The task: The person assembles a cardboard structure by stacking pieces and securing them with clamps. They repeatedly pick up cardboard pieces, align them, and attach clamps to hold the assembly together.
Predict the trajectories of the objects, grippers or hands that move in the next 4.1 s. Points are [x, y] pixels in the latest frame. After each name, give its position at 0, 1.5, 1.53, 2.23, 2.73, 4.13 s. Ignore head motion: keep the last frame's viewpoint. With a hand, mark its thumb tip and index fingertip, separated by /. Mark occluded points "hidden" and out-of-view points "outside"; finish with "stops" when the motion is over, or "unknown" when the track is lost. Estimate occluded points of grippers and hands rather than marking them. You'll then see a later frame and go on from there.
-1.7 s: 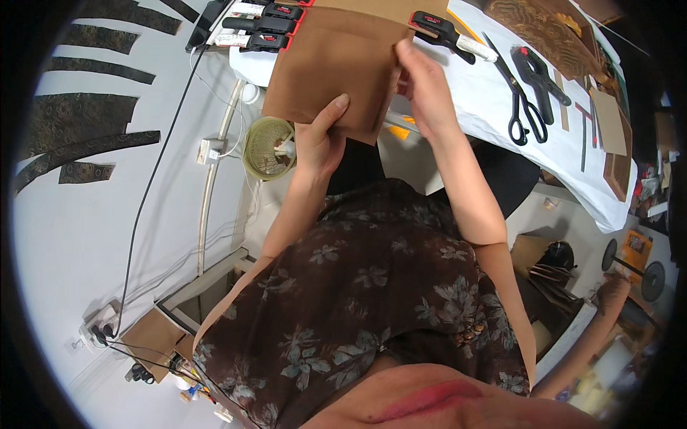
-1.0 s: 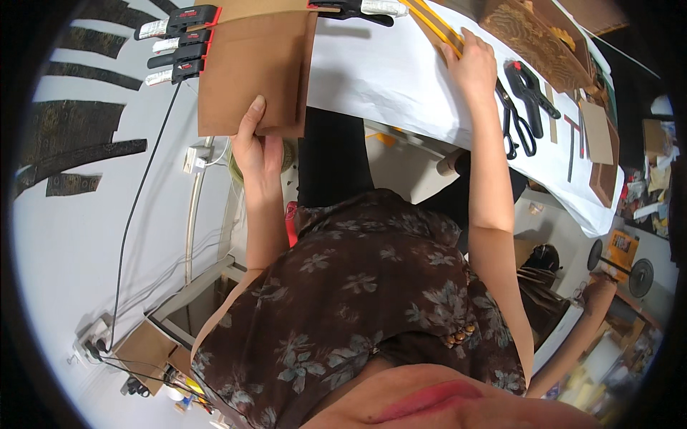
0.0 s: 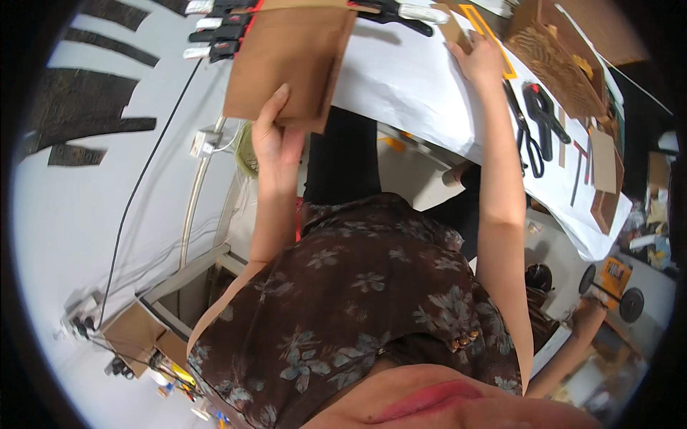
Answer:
brown cardboard assembly: [288, 60] [327, 67] [330, 67] [319, 71] [323, 72] [347, 49]
large black clamp with red jaws: [543, 116] [493, 116] [488, 111] [443, 73] [446, 77] [482, 44]
left hand: [281, 92]/[273, 71] [305, 100]/[301, 76] [309, 100]/[303, 75] [312, 110]/[295, 76] [316, 116]/[296, 82] [333, 73]/[328, 48]
right hand: [453, 42]/[467, 39] [537, 167]/[517, 144] [530, 162]/[503, 143] [493, 118]/[467, 99] [502, 117]/[472, 102] [429, 101]/[408, 92]

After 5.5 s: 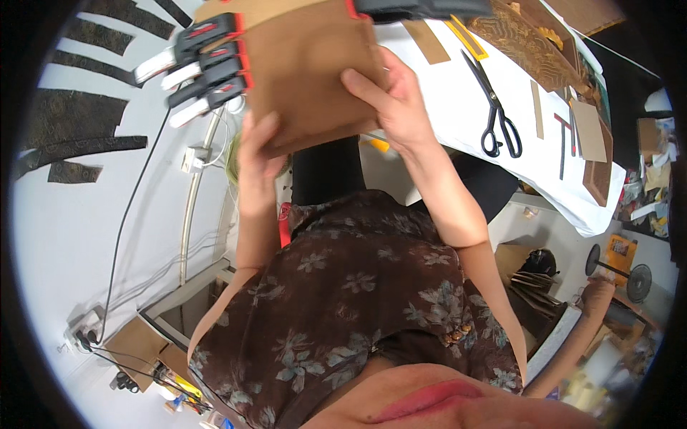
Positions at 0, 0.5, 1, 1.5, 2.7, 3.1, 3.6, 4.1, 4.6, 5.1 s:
brown cardboard assembly: [311, 66] [137, 72] [175, 52] [218, 47] [240, 62] [232, 60] [146, 56] [173, 47] [206, 50] [216, 50]
large black clamp with red jaws: [413, 6] outside outside outside [369, 1] outside outside outside outside outside
small black clamp with red jaws: hidden hidden outside [330, 21] [337, 29] [334, 23] outside outside outside outside
small clamp with white-wrapped handle: hidden outside hidden hidden hidden hidden outside outside [358, 38] [354, 37]
left hand: [265, 115]/[275, 81] [139, 121]/[135, 94] [166, 92]/[164, 66] [217, 77]/[207, 55] [236, 114]/[228, 81] [228, 112]/[219, 80] [143, 106]/[142, 79] [166, 89]/[163, 64] [188, 91]/[193, 60] [191, 97]/[200, 59]
right hand: [348, 73]/[345, 49] [211, 25]/[207, 35] outside [339, 38]/[349, 33] [394, 26]/[362, 42] [380, 27]/[352, 43] outside outside [376, 59]/[391, 21] [366, 43]/[379, 30]

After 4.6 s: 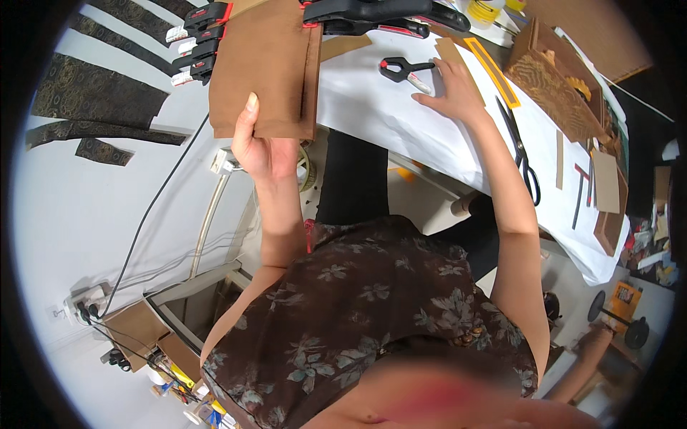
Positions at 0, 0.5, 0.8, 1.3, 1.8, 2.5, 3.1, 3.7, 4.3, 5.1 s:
brown cardboard assembly: [266, 64] [276, 67] [281, 71] [284, 76] [252, 72] [196, 49] [299, 56] [322, 63] [368, 69] [386, 62]
large black clamp with red jaws: [381, 9] [409, 4] [422, 22] [429, 35] [398, 22] outside [436, 16] [468, 42] [464, 64] hidden
small black clamp with red jaws: [365, 27] [369, 17] [387, 37] [397, 53] [367, 30] outside [408, 30] [437, 50] [452, 77] hidden
small clamp with white-wrapped handle: [405, 72] [402, 72] [388, 85] [384, 72] [363, 55] outside [404, 53] [434, 74] [445, 92] hidden
small black clamp with red jaws: hidden hidden hidden hidden hidden [334, 12] [402, 78] [417, 92] [443, 108] hidden
left hand: [244, 101]/[251, 71] [247, 108]/[259, 72] [266, 111]/[268, 75] [279, 120]/[270, 81] [245, 114]/[236, 80] [186, 94]/[182, 66] [289, 90]/[285, 61] [322, 100]/[309, 63] [363, 104]/[356, 78] [379, 79]/[389, 98]
right hand: [420, 96]/[438, 61] [414, 82]/[427, 70] [431, 89]/[422, 93] [427, 76]/[401, 77] [447, 56]/[406, 64] [339, 26]/outside [437, 90]/[425, 85] [449, 101]/[430, 94] [482, 165]/[468, 157] [482, 213]/[477, 207]

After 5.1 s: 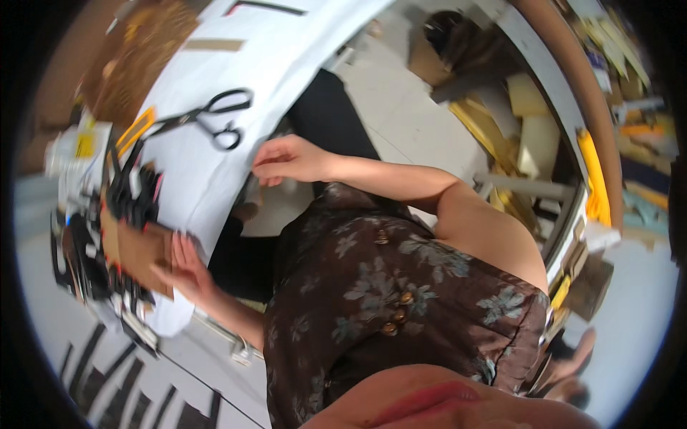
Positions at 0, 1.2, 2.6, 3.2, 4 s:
brown cardboard assembly: [137, 252] hidden hidden hidden [148, 263]
large black clamp with red jaws: hidden hidden hidden [436, 28] [348, 143]
left hand: [150, 265]/[170, 239] [375, 87]/[379, 80] [382, 109]/[383, 93] [387, 98]/[392, 89] [357, 142]/[305, 101]
right hand: [262, 170]/[257, 172] [444, 54]/[453, 51] [432, 41]/[436, 32] [439, 40]/[441, 27] [426, 135]/[359, 108]

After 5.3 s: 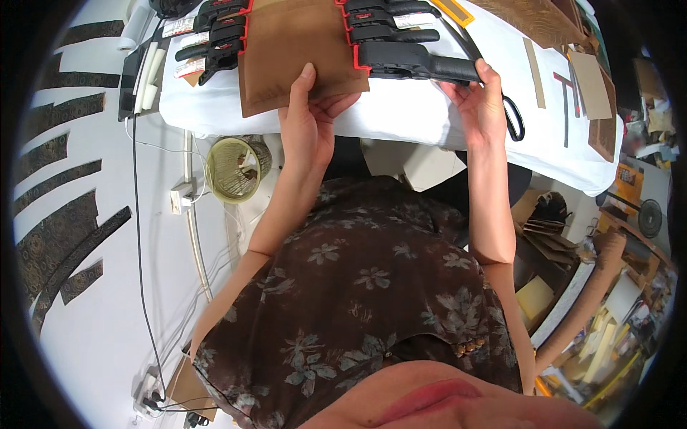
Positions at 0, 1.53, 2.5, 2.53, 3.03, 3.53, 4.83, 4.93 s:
brown cardboard assembly: [298, 45] [310, 36] hidden hidden hidden hidden hidden hidden
left hand: [306, 70]/[319, 62] [305, 86]/[323, 77] [514, 226]/[521, 223] [513, 226]/[521, 223] [521, 225]/[527, 221] [518, 226]/[528, 222] [544, 215]/[547, 198] [544, 222]/[544, 203]
right hand: [481, 61]/[466, 66] [511, 91]/[491, 96] [546, 193]/[550, 204] [548, 197]/[554, 208] [548, 208]/[557, 210] [538, 208]/[542, 211] [569, 216]/[566, 217] [565, 214]/[561, 213]

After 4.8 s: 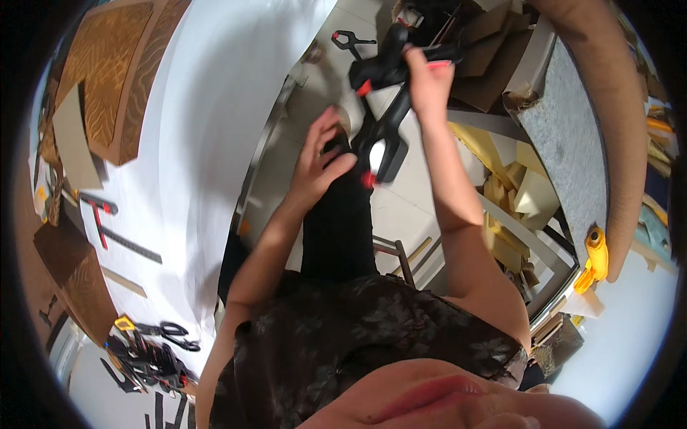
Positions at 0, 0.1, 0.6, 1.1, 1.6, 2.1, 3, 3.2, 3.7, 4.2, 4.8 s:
large black clamp with labelled handle: [381, 139] [359, 179] [344, 193] [329, 187] [243, 374] [139, 316] [149, 347] stops
large black clamp with red jaws: [395, 66] [370, 100] [344, 81] [359, 101] [375, 234] [165, 266] [240, 399] [232, 390] [226, 371] [206, 367] [204, 370]
black spring clamp with red tips: [350, 42] [350, 42] [336, 43] [333, 68] [319, 224] [130, 297] [134, 309] stops
left hand: [351, 157]/[332, 119] [363, 163]/[345, 124] [326, 167]/[371, 156] [301, 169]/[362, 150] [245, 378]/[175, 345] [131, 316]/[118, 304] [248, 409]/[219, 399] [234, 401]/[213, 387] [203, 377]/[200, 365] [192, 379]/[191, 369] [192, 377]/[192, 367]
right hand: [406, 47]/[407, 55] [384, 74]/[381, 83] [348, 66]/[353, 65] [352, 78]/[355, 76] [358, 222]/[363, 199] [131, 281]/[119, 256] [266, 401]/[231, 385] [265, 398]/[231, 374] [256, 388]/[240, 365] [235, 382]/[225, 361] [228, 388]/[224, 364]

